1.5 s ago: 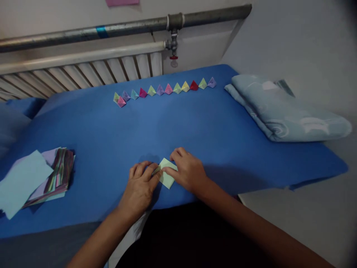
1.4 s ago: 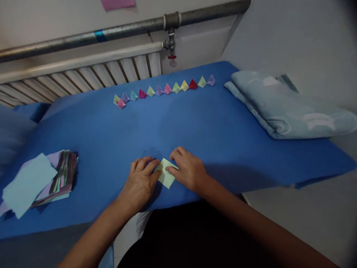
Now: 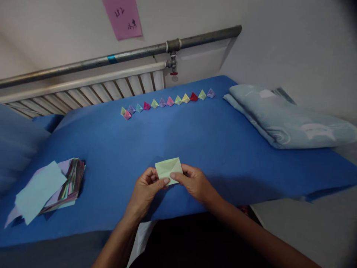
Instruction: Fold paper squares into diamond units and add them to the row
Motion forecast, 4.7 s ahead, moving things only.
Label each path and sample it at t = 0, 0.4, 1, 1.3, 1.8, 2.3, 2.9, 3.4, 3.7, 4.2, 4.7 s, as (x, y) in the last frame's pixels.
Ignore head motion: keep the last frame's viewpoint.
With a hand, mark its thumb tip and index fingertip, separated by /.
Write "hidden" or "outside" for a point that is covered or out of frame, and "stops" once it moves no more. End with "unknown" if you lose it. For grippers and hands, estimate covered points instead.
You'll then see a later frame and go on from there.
light green folded paper: (169, 171) (169, 173) (169, 180) (170, 180) (170, 175) (170, 174) (170, 175) (171, 175) (169, 173) stops
left hand: (169, 178)/(163, 176) (164, 173)/(164, 175) (165, 185)/(168, 179) (163, 186)/(166, 181) (161, 180)/(162, 179) (162, 175)/(160, 177) (163, 174)/(162, 171) (162, 185)/(171, 178) (162, 187)/(171, 179) (149, 192)/(161, 180) (166, 186)/(172, 177)
right hand: (171, 173)/(169, 174) (172, 172)/(179, 181) (178, 181)/(172, 180) (179, 183)/(175, 183) (180, 177)/(180, 181) (181, 175)/(183, 180) (181, 175)/(183, 181) (184, 176)/(185, 175) (171, 191)/(167, 175) stops

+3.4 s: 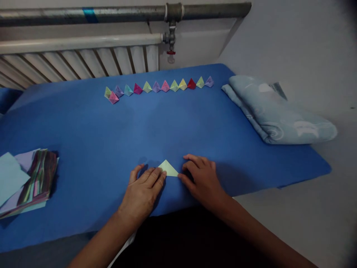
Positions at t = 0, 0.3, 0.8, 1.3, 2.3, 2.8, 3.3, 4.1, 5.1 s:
left hand: (157, 181)/(167, 173) (157, 183)/(166, 174) (141, 189)/(155, 176) (161, 183)/(168, 172) (167, 173)/(170, 169) (166, 173)/(170, 169) (163, 173)/(168, 168) (163, 172)/(167, 168) (171, 172)/(169, 172)
right hand: (181, 171)/(181, 170) (167, 187)/(162, 169) (169, 186)/(163, 169) (168, 187)/(163, 172) (197, 169)/(190, 166) (195, 170)/(187, 167) (179, 173)/(173, 171) (178, 171)/(170, 168) (177, 171)/(172, 170)

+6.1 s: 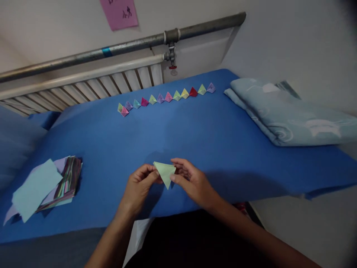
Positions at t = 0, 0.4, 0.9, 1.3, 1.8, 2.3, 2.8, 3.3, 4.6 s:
light green folded paper: (166, 173) (168, 177) (168, 178) (167, 178) (164, 168) (163, 168) (161, 163) (163, 160) (168, 160)
left hand: (160, 170)/(159, 172) (164, 175)/(162, 177) (166, 175)/(164, 175) (168, 177)/(169, 177) (164, 173)/(166, 179) (166, 172)/(170, 174) (162, 165)/(165, 169) (163, 163)/(165, 165) (163, 165)/(165, 164)
right hand: (172, 176)/(170, 161) (173, 178)/(173, 168) (173, 178)/(172, 169) (172, 178)/(171, 170) (170, 182)/(163, 179) (172, 177)/(163, 173) (169, 169)/(165, 171) (169, 167)/(167, 170) (169, 161)/(169, 166)

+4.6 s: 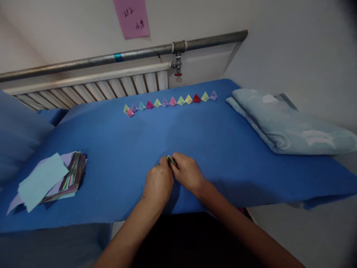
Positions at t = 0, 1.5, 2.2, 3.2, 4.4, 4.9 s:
light green folded paper: (171, 160) (176, 170) (176, 165) (174, 163) (168, 168) (167, 172)
left hand: (166, 164)/(168, 164) (169, 164)/(167, 163) (175, 175)/(173, 176) (170, 171)/(174, 167) (165, 166)/(159, 162) (164, 168)/(159, 162)
right hand: (172, 161)/(172, 166) (171, 166)/(170, 167) (175, 162)/(173, 164) (174, 162)/(171, 163) (178, 168)/(170, 166) (170, 166)/(171, 172)

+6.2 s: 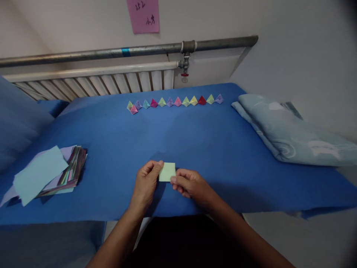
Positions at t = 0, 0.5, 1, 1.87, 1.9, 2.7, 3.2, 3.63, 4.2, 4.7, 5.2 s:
light green folded paper: (167, 172) (167, 173) (171, 181) stops
left hand: (164, 160)/(162, 170) (166, 162)/(163, 173) (176, 167)/(168, 177) (163, 178)/(167, 174) (163, 178)/(166, 174) (162, 194)/(168, 187) (167, 191)/(168, 185) (165, 188)/(168, 185) (165, 187)/(167, 186) (165, 184)/(165, 183) (164, 180)/(162, 183)
right hand: (171, 178)/(175, 185) (170, 178)/(173, 185) (177, 173)/(175, 168) (175, 182)/(169, 181) (175, 182)/(169, 181) (179, 184)/(171, 181) (177, 190)/(172, 184) (178, 188)/(173, 183) (178, 184)/(174, 186) (177, 181)/(174, 180) (178, 183)/(174, 184)

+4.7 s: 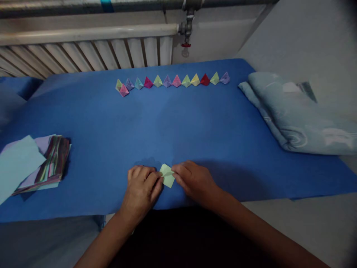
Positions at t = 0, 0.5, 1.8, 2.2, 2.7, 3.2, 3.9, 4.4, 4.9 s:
light green folded paper: (167, 176) (167, 176) (168, 176) (168, 178) (168, 163) (171, 166) (172, 172) (170, 178) (172, 178)
left hand: (161, 177)/(162, 176) (161, 173)/(158, 176) (162, 167)/(168, 163) (160, 170)/(165, 170) (163, 165)/(157, 165) (167, 170)/(166, 161) (164, 173)/(170, 173) (166, 183)/(172, 174) (165, 183)/(173, 176)
right hand: (175, 173)/(172, 172) (176, 175)/(172, 176) (175, 170)/(172, 173) (183, 172)/(178, 172) (183, 169)/(179, 164) (176, 167)/(175, 173) (181, 173)/(173, 172) (180, 181)/(169, 181) (182, 185)/(173, 178)

